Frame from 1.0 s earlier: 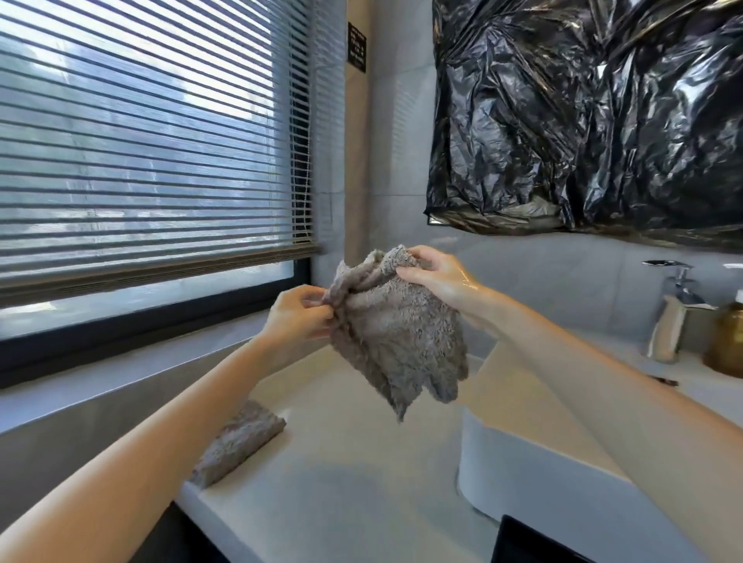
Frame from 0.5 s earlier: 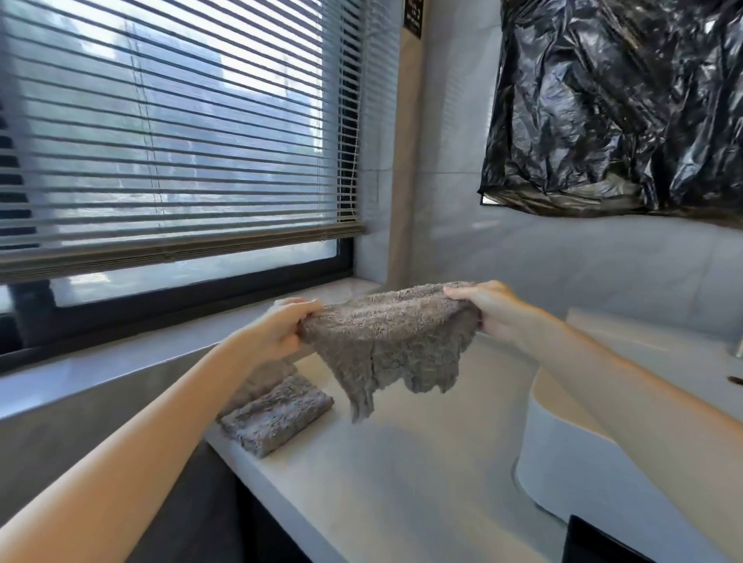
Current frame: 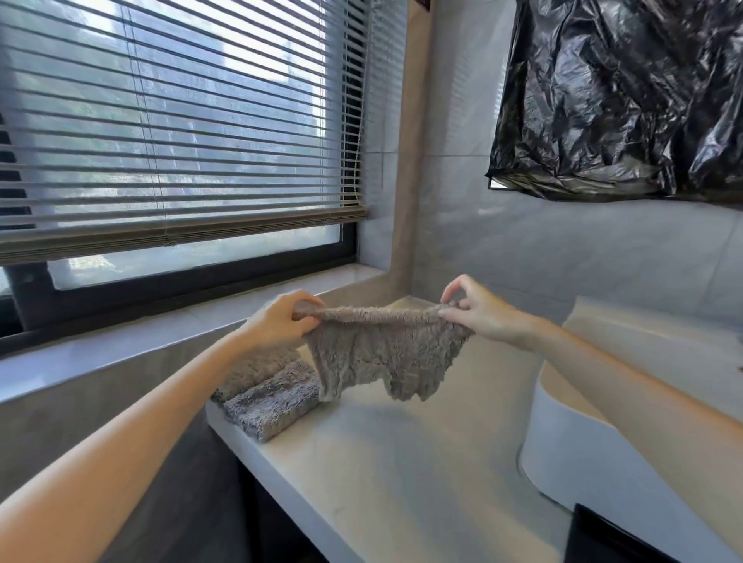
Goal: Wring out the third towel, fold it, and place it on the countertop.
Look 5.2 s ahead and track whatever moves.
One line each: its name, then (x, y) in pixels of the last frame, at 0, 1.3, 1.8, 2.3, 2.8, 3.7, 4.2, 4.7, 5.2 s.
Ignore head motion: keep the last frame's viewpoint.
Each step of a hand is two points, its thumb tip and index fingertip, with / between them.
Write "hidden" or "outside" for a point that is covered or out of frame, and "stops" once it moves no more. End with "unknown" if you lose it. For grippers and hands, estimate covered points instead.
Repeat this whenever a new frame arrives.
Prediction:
gray fluffy towel: (383, 346) (395, 327) (383, 339) (391, 303) (384, 432) (385, 436) (389, 435) (391, 438) (379, 438)
left hand: (317, 321)/(325, 305) (310, 287)/(305, 278) (307, 299)/(305, 294) (297, 264)/(292, 271) (306, 380)/(296, 367) (303, 404)/(286, 418) (307, 432)/(293, 414) (367, 391)/(366, 381) (381, 399)/(371, 394)
right hand: (437, 310)/(442, 300) (463, 274)/(448, 268) (452, 316)/(450, 327) (465, 257)/(468, 273) (426, 381)/(447, 367) (457, 409)/(475, 418) (484, 412)/(474, 370) (457, 405)/(451, 395) (450, 399)/(427, 387)

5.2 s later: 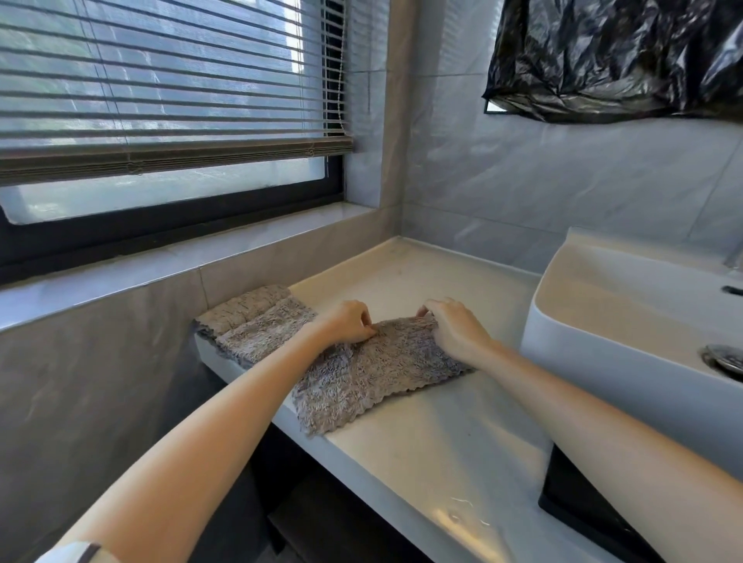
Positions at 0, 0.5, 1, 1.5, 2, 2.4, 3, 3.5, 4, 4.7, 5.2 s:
gray fluffy towel: (374, 367) (369, 373) (392, 296) (382, 294) (391, 333) (394, 354) (396, 357) (392, 348) (391, 347) (306, 360) (312, 354)
left hand: (375, 330)/(365, 327) (398, 324)/(386, 334) (363, 236)/(354, 231) (348, 234)/(351, 220) (342, 335)/(341, 324) (345, 367)/(344, 358) (349, 359)/(372, 352) (357, 321)/(352, 324) (359, 336)/(341, 355) (275, 353)/(260, 337) (286, 365)/(299, 346)
right hand: (443, 328)/(420, 318) (443, 380)/(442, 376) (454, 270)/(441, 251) (437, 253)/(430, 237) (446, 337)/(433, 334) (449, 372)/(442, 364) (443, 375)/(408, 359) (435, 337)/(427, 333) (418, 337)/(438, 347) (332, 316)/(334, 304) (340, 342)/(321, 323)

